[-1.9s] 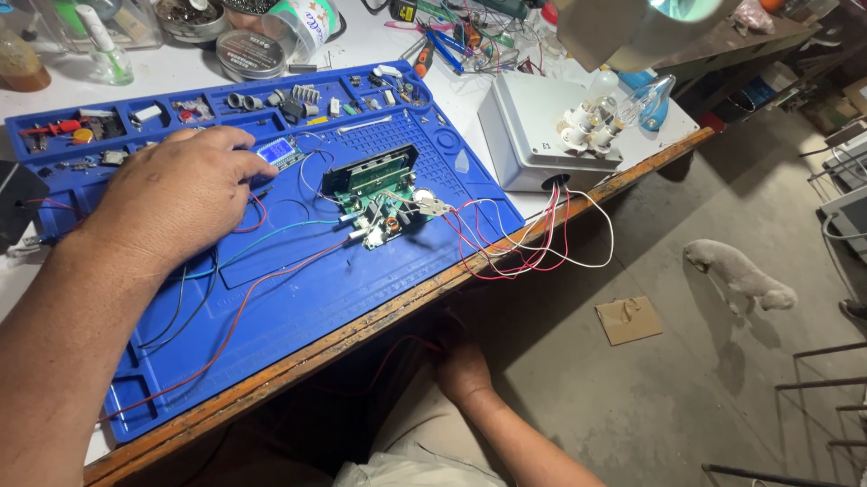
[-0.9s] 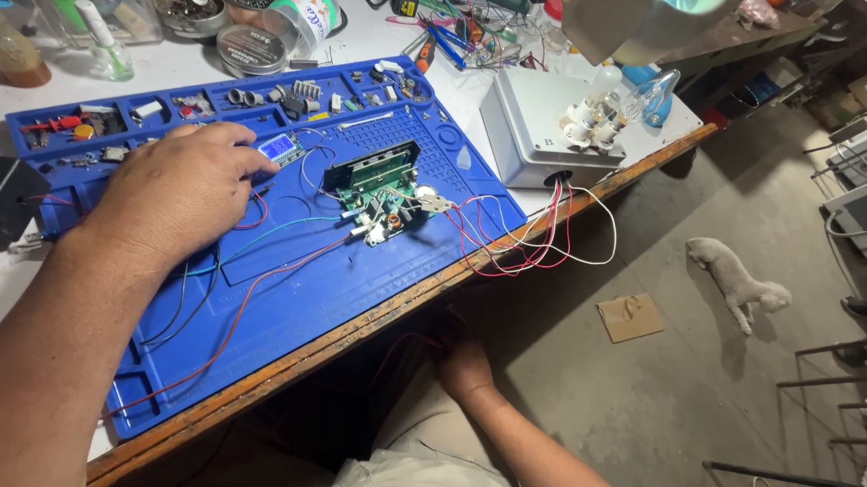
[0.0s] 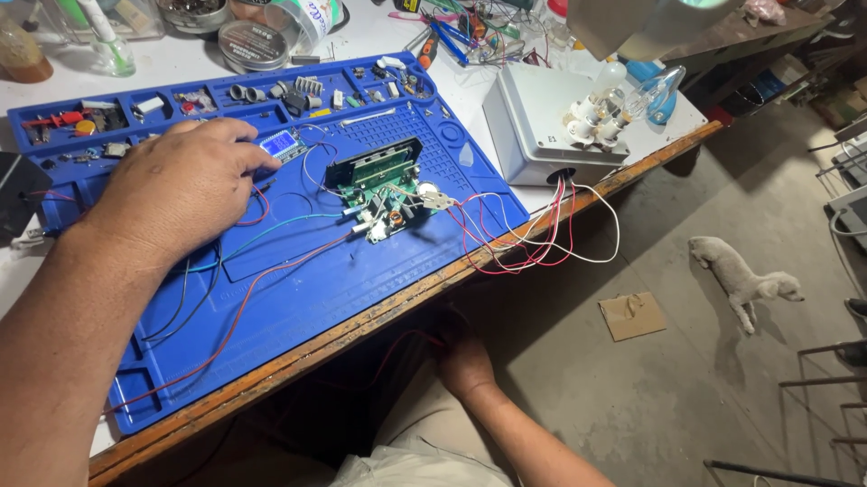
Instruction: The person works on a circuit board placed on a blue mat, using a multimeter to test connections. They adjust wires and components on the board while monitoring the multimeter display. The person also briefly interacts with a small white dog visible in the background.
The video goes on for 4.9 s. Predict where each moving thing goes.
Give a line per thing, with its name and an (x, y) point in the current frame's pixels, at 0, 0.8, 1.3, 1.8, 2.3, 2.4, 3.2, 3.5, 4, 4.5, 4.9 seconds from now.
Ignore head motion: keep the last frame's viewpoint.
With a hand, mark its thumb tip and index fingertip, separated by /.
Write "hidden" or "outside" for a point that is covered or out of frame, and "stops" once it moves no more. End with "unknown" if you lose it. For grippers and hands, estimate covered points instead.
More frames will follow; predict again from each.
right hand: (429, 341)/(428, 322) (428, 344)/(430, 322) (429, 336)/(435, 341) (430, 344)/(430, 325) (430, 346)/(434, 325) (432, 343)/(433, 327) stops

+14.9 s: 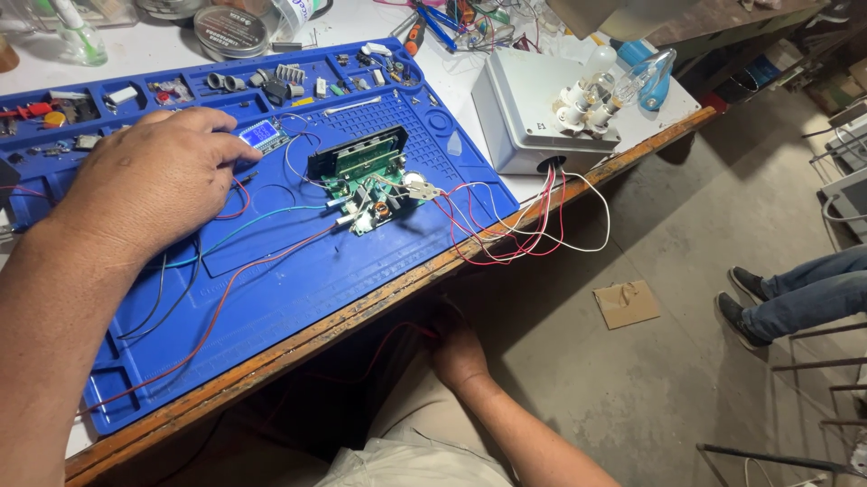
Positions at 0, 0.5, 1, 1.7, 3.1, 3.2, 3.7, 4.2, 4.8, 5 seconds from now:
left hand: (219, 169)/(257, 159) (220, 173)/(256, 160) (213, 165)/(262, 153) (223, 168)/(264, 158) (220, 169)/(261, 156) (220, 167)/(260, 156) (220, 170)/(258, 159) (222, 169)/(259, 160) (219, 165)/(251, 160) (223, 149)/(238, 118)
right hand: (426, 336)/(425, 320) (419, 333)/(421, 316) (424, 337)/(423, 317) (405, 334)/(408, 322) (415, 333)/(417, 318) (419, 335)/(416, 311) (414, 332)/(411, 315) (412, 330)/(414, 314) (414, 345)/(419, 333) (425, 337)/(428, 342)

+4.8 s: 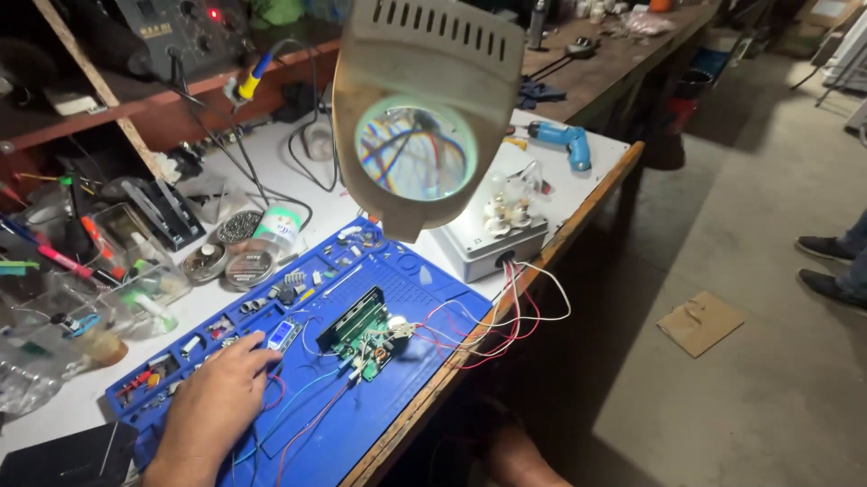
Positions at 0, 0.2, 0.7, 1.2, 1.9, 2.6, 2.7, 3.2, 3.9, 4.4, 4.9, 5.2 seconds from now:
red multimeter probe with lead: hidden hidden (490, 438) (492, 438) (490, 437) (492, 436) (492, 435) (489, 448) outside outside outside outside
left hand: (258, 372)/(281, 356) (258, 359)/(264, 330) (251, 369)/(280, 348) (250, 370)/(285, 349) (256, 373)/(293, 345) (253, 370)/(293, 341) (256, 370)/(293, 340) (243, 344)/(275, 315) (232, 386)/(234, 371) outside outside outside
right hand: (478, 457)/(479, 442) (488, 444)/(494, 448) (481, 440)/(479, 423) (487, 443)/(478, 421) (486, 441)/(476, 423) (484, 440)/(482, 416) (480, 437)/(480, 417) (473, 450)/(472, 431) outside outside outside/(449, 475) (464, 479)/(452, 475)

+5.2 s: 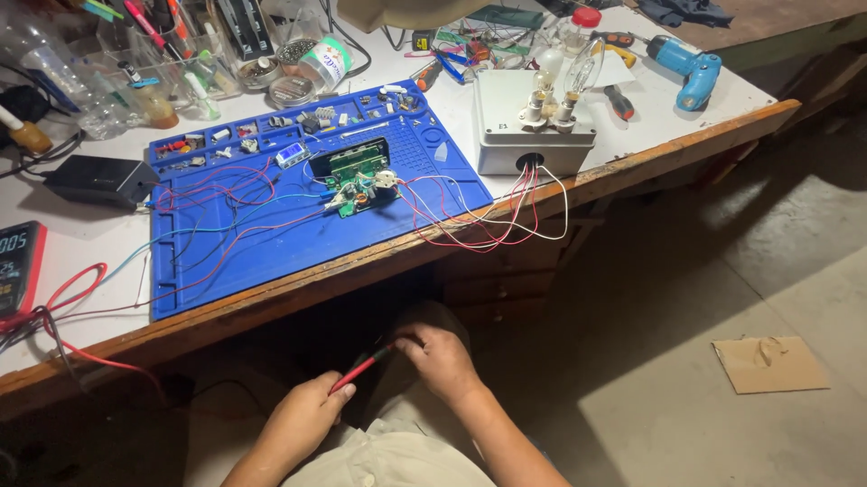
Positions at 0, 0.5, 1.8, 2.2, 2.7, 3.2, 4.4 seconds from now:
red multimeter probe with lead: (359, 369) (365, 368) (370, 371) (368, 365) (377, 365) (381, 359) (421, 341)
left hand: (351, 388)/(345, 407) (350, 392)/(343, 411) (354, 393)/(348, 408) (355, 392)/(365, 395) (359, 397)/(363, 410) (361, 391)/(374, 395) (338, 411)/(345, 413)
right hand: (399, 342)/(392, 336) (413, 334)/(416, 337) (407, 336)/(419, 353) (382, 368)/(375, 360) (367, 372)/(354, 370) (365, 387)/(349, 370) (420, 324)/(411, 346)

